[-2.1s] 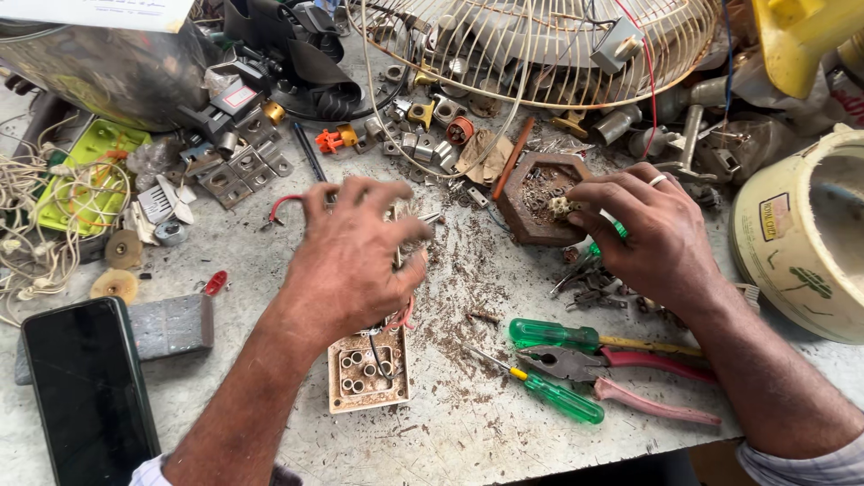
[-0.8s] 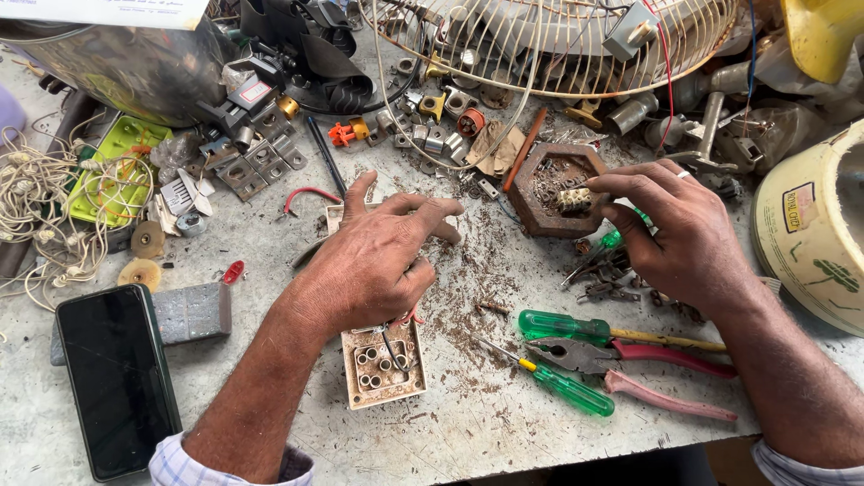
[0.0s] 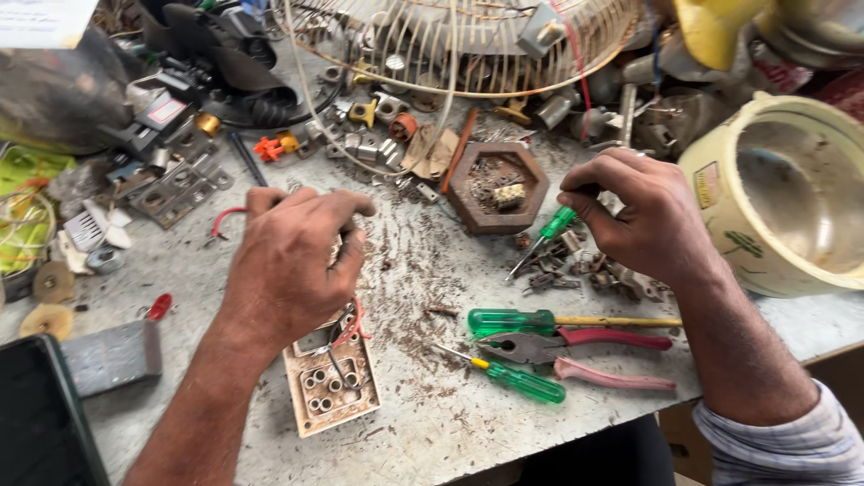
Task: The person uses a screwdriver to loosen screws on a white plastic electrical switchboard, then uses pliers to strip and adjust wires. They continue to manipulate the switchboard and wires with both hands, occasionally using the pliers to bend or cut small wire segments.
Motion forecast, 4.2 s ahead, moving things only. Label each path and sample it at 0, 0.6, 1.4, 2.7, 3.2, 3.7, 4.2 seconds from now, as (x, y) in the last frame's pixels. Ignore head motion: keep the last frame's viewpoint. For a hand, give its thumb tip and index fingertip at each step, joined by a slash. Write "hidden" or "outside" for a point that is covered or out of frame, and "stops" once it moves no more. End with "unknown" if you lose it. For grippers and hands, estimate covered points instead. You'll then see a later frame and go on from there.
white plastic switchboard: (328, 344) (330, 338) (329, 338) (320, 324) stops
short green-handled screwdriver: (548, 234) (563, 246) (560, 266) (568, 215) stops
left hand: (359, 235)/(367, 209) (368, 237)/(367, 222) (367, 236)/(365, 223) (305, 185)/(303, 182) (304, 188)/(302, 185) (311, 180)/(307, 183) (313, 181)/(298, 187)
right hand: (565, 199)/(570, 187) (575, 280)/(552, 250) (566, 247)/(556, 241) (474, 243)/(461, 235) (466, 239)/(456, 235) (452, 320)/(461, 301) (483, 286)/(478, 274)

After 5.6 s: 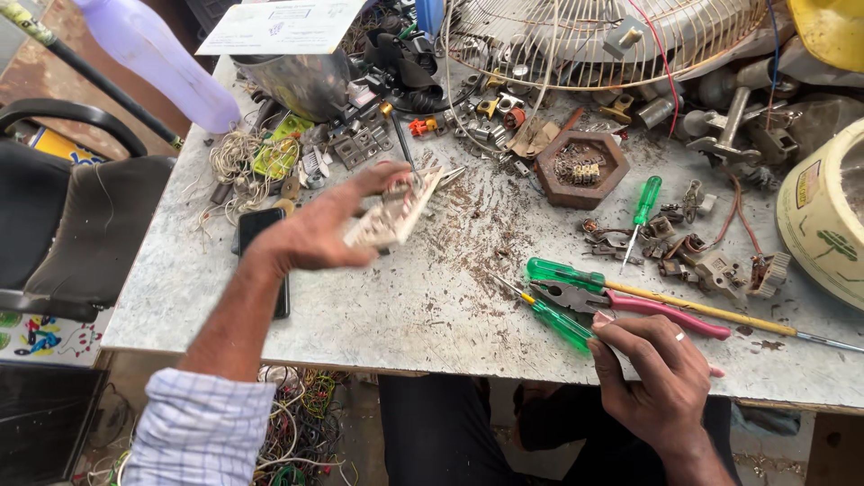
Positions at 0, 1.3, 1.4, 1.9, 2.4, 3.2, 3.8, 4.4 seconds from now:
white plastic switchboard: (396, 212) (372, 230) (378, 233) (393, 216) stops
left hand: (367, 262)/(408, 168) (362, 289)/(361, 206) (366, 298)/(370, 217) (430, 310)/(422, 230) (535, 248)/(573, 235) (479, 183)/(474, 194) (493, 210)/(502, 202) (495, 209)/(503, 204)
right hand: (594, 335)/(602, 329) (604, 332)/(615, 316) (603, 334)/(615, 315) (606, 340)/(616, 306) (610, 349)/(620, 319) (608, 342)/(618, 316) (595, 341)/(615, 309) (554, 260)/(550, 224)

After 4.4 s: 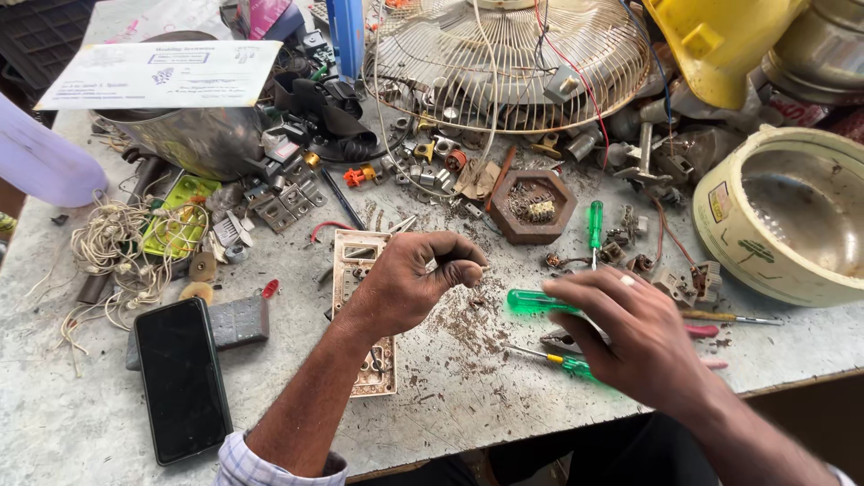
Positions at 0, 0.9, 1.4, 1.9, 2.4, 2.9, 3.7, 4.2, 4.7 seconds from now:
pink-handled combination pliers: (567, 340) (567, 340) (567, 340) (567, 340) (567, 340) (620, 342) (626, 334) outside (687, 468)
left hand: (480, 275)/(484, 266) (488, 277)/(470, 263) (480, 300)/(472, 269) (464, 307)/(486, 299) (461, 302)/(494, 312) (486, 292)/(493, 287) (481, 276)/(484, 267) (480, 273)/(481, 264) (473, 261)/(469, 257)
right hand: (550, 321)/(544, 288) (802, 340)/(814, 330) (849, 337)/(840, 323) (777, 325)/(780, 314) (705, 323)/(718, 316) (659, 366)/(655, 343) (682, 356)/(680, 337) outside outside/(625, 470)

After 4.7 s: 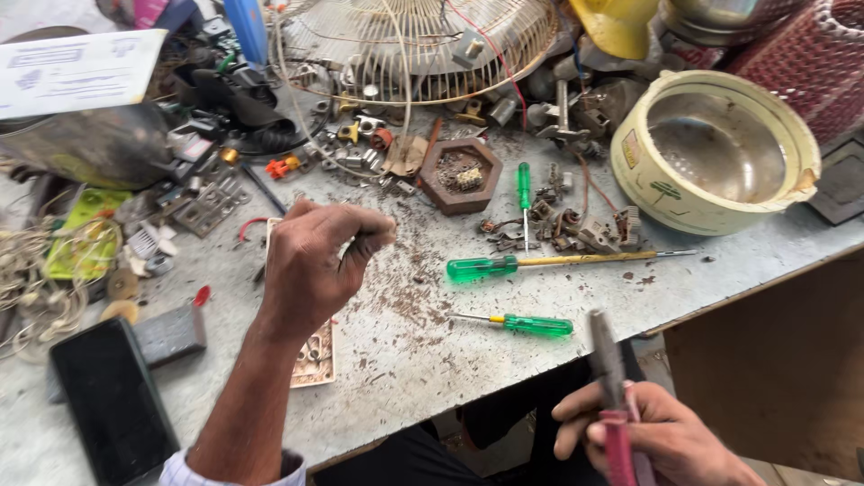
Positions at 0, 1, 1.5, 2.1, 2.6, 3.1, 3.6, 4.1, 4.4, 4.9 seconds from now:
white plastic switchboard: (311, 344) (290, 317) (278, 338) (278, 329) (276, 330) (282, 334) stops
pink-handled combination pliers: (616, 398) (548, 300) (526, 292) (530, 296) stops
metal needle-nose pliers: (328, 214) (328, 214) (328, 214) (307, 219) (338, 149) (505, 332) (450, 405) (462, 414) stops
left hand: (391, 235)/(386, 232) (280, 377)/(268, 373) (242, 381)/(232, 380) (240, 384)/(230, 383) (240, 379)/(230, 378) (333, 413)/(330, 407) (420, 442)/(405, 431) (449, 452)/(423, 397) (453, 451)/(430, 393) (474, 464)/(453, 408)
right hand: (600, 424)/(566, 412) (563, 317)/(547, 262) (534, 318)/(515, 264) (314, 233)/(297, 224) (340, 149)/(329, 144) (481, 394)/(457, 386) (457, 465)/(438, 447) (467, 470)/(459, 459) (470, 468)/(465, 462) (466, 455)/(465, 434)

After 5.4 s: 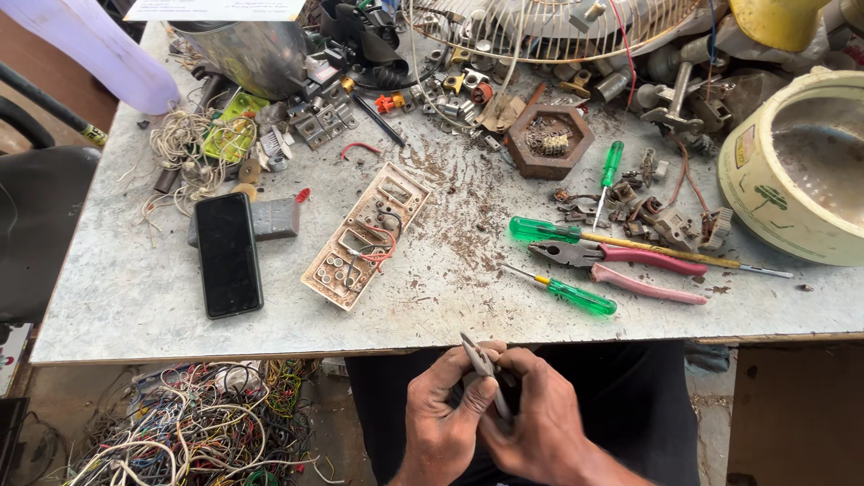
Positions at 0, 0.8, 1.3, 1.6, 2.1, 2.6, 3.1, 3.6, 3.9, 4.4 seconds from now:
left hand: (496, 380)/(496, 355) (504, 395)/(515, 357) (496, 407)/(507, 340) (492, 412)/(499, 340) (489, 405)/(499, 337) (493, 402)/(499, 338) (494, 402)/(509, 389) (505, 392)/(515, 388) (517, 391)/(510, 378) (521, 386)/(519, 372)
right hand: (473, 406)/(501, 352) (508, 347)/(515, 336) (514, 337)/(520, 331) (511, 342)/(514, 335) (506, 341)/(513, 330) (504, 345)/(516, 334) (506, 344)/(518, 334) (509, 339)/(518, 335) (529, 335)/(534, 325) (506, 347)/(509, 325)

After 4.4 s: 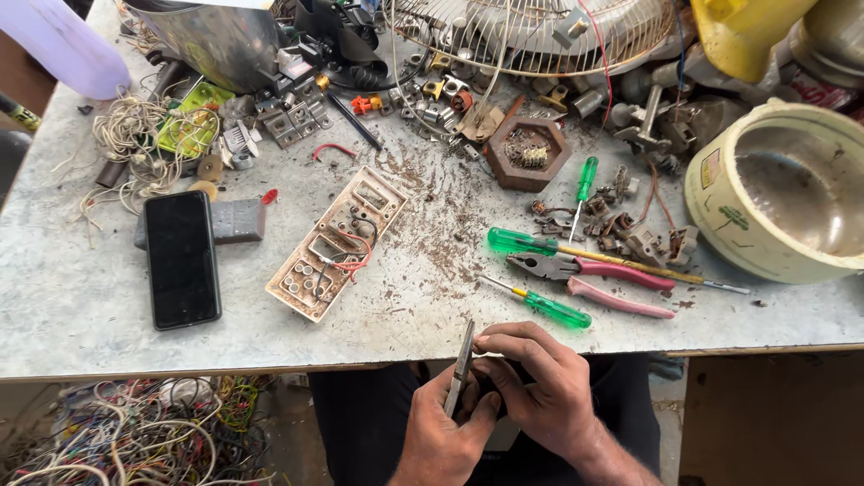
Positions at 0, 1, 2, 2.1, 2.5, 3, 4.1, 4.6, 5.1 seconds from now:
pink-handled combination pliers: (574, 274) (574, 270) (592, 328) (566, 353) (530, 387) (527, 380) (555, 355) (551, 351) (573, 330)
metal needle-nose pliers: (460, 369) (462, 344) (426, 344) (424, 342) (436, 344) (441, 343) (453, 353) (440, 334) (449, 319)
left hand: (497, 400)/(495, 385) (505, 363)/(465, 386) (460, 350)/(433, 370) (462, 352)/(431, 372) (472, 358)/(442, 374) (470, 360)/(445, 374) (468, 360)/(438, 374) (477, 377)/(454, 381) (459, 360)/(477, 331)
right hand: (483, 361)/(486, 339) (597, 305)/(607, 289) (591, 389)/(572, 341) (570, 412)/(548, 365) (556, 433)/(530, 412) (555, 422)/(520, 394) (595, 382)/(569, 335) (572, 370)/(569, 324) (585, 352)/(588, 309)

